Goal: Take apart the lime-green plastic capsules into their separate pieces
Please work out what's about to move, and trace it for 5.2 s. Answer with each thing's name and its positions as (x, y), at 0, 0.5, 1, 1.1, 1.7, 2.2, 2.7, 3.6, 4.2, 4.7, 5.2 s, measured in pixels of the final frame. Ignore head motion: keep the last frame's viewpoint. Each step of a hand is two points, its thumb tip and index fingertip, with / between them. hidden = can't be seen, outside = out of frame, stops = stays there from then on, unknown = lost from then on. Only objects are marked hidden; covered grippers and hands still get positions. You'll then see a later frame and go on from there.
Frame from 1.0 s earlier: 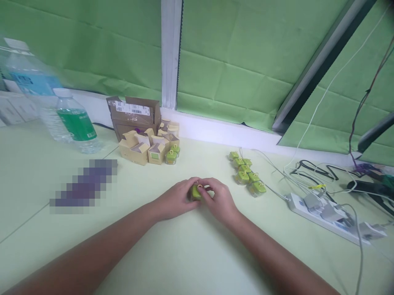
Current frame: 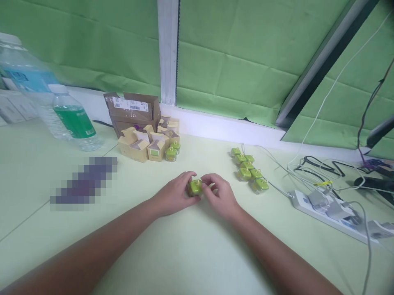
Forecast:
lime-green capsule lid: (195, 187) (192, 190) (198, 183) (204, 180) (214, 181) (204, 182) (203, 180) (199, 184) (200, 186) (200, 190) (201, 185)
clear plastic capsule cup: (194, 193) (188, 195) (189, 188) (187, 182) (178, 171) stops
white cylindrical insert: hidden hidden (193, 187) (198, 184) (207, 181) (199, 185) (196, 186) (196, 192) (197, 196) (197, 199) (198, 194)
small yellow loop pin: (200, 182) (197, 186) (205, 178) (212, 174) hidden hidden hidden hidden hidden hidden hidden
left hand: (200, 197)/(197, 178) (199, 200)/(202, 185) (197, 194)/(198, 180) (194, 189)/(192, 173) (186, 171)/(181, 157) (202, 189)/(202, 180) (200, 190)/(203, 180) (197, 183)/(205, 179) (197, 191)/(208, 180) stops
right hand: (204, 186)/(200, 183) (199, 188)/(195, 188) (205, 180)/(202, 178) (210, 175)/(208, 175) (213, 181)/(214, 175) (207, 181)/(207, 176) (200, 182)/(198, 177) (201, 191)/(194, 186) (201, 191)/(195, 185) (201, 200)/(196, 187) (202, 198)/(197, 185)

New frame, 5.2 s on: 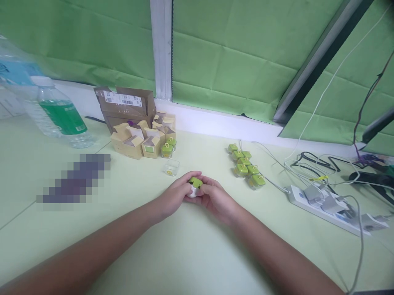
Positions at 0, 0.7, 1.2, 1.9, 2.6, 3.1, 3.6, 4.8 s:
lime-green capsule lid: (196, 182) (200, 176) (208, 175) (208, 176) (204, 180) (205, 177) (203, 179) (196, 178)
white cylindrical insert: (193, 191) (194, 179) (188, 175) (185, 178) (187, 178) (190, 172) (188, 174) hidden
left hand: (192, 190)/(202, 174) (197, 180)/(195, 172) (192, 178)/(191, 171) (187, 183)/(193, 164) (190, 180)/(193, 177) (191, 172)/(189, 167) (189, 177)/(191, 172) (192, 186)/(197, 173)
right hand: (196, 194)/(191, 182) (202, 176)/(201, 172) (208, 171)/(207, 170) (207, 173)/(205, 171) (201, 175)/(202, 175) (205, 172)/(204, 171) (203, 175)/(201, 173) (205, 173)/(196, 173)

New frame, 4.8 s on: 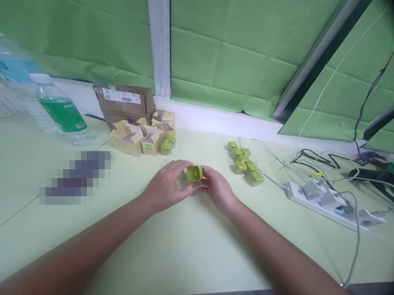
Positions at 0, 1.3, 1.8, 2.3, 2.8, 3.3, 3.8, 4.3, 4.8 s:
lime-green capsule lid: (195, 174) (190, 176) (188, 173) (189, 173) (190, 173) (189, 173) (192, 175) (194, 176) (204, 176)
small yellow loop pin: (204, 178) hidden (194, 174) (195, 175) hidden hidden hidden hidden hidden
left hand: (190, 182)/(195, 169) (194, 176)/(195, 178) (193, 172)/(198, 174) (194, 174)/(196, 174) (194, 174)/(196, 172) (192, 174)/(193, 174) (191, 179)/(186, 181) (195, 183)/(193, 187) (183, 175)/(180, 179)
right hand: (203, 169)/(195, 170) (198, 175)/(192, 178) (196, 175)/(192, 174) (196, 175)/(195, 177) (195, 176)/(195, 177) (195, 174)/(194, 173) (188, 184)/(190, 171) (190, 185)/(193, 173) (205, 175)/(203, 169)

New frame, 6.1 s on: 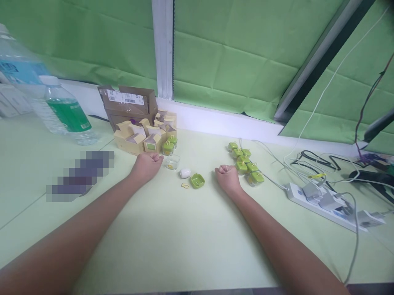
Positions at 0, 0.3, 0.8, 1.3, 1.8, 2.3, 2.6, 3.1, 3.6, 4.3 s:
clear plastic capsule cup: (172, 162) (175, 163) (180, 164) stops
left hand: (164, 158)/(151, 164) (169, 162)/(162, 159) (150, 159)/(156, 164) (162, 170)/(159, 176) (165, 169)/(162, 176) (183, 186)/(182, 188) (183, 185)/(180, 190) (179, 187)/(178, 189) (184, 182)/(185, 185) (184, 187)/(183, 194)
right hand: (216, 172)/(226, 174) (217, 172)/(225, 175) (224, 172)/(217, 172) (224, 175)/(221, 175) (222, 175)/(217, 176) (202, 180)/(201, 174) (202, 185)/(198, 174) (202, 188)/(202, 178) (202, 189)/(200, 180) (195, 195)/(192, 187)

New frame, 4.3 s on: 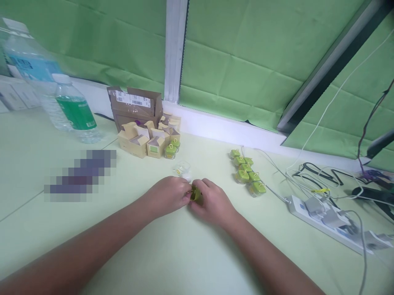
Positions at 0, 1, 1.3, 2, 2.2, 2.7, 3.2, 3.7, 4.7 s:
lime-green capsule lid: (196, 194) (195, 194) (194, 194) (195, 191) (196, 190) (195, 186) stops
left hand: (185, 193)/(184, 200) (186, 193)/(178, 201) (185, 194)/(179, 202) (189, 191)/(187, 202) (190, 187)/(190, 194) (197, 185)/(193, 185) (196, 185)/(193, 186) (198, 184)/(195, 185) (200, 185)/(196, 186)
right hand: (196, 202)/(193, 194) (192, 204)/(189, 193) (192, 204)/(189, 193) (193, 200)/(190, 188) (193, 199)/(190, 185) (192, 197)/(193, 180) (191, 197)/(191, 179) (194, 198)/(194, 177) (199, 187)/(200, 188)

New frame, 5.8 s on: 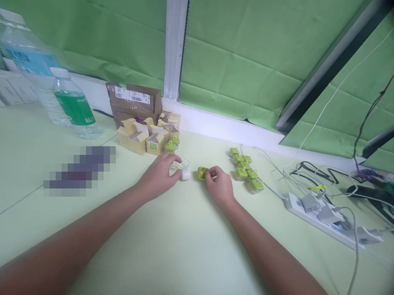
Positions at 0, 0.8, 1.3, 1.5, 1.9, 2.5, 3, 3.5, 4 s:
lime-green capsule lid with white insert: (241, 173) (239, 171) (203, 179) (197, 185) (197, 181) (219, 173) (208, 176) (203, 178) (195, 175)
clear plastic capsule cup: (239, 178) (215, 180) (198, 182) (191, 190) (188, 185) (164, 165) (161, 167) (156, 170) (156, 170)
left hand: (181, 169)/(181, 165) (185, 173)/(186, 170) (197, 189)/(199, 181) (202, 203)/(206, 182) (193, 194)/(201, 179) (166, 172)/(166, 162) (196, 178)/(191, 172) (201, 184)/(199, 179) (192, 181)/(190, 177)
right hand: (208, 173)/(208, 175) (241, 170)/(242, 173) (212, 173)/(213, 180) (204, 180)/(206, 186) (208, 176)/(206, 179) (221, 171)/(219, 168) (210, 169)/(209, 167) (206, 175)/(204, 166) (196, 179)/(196, 169)

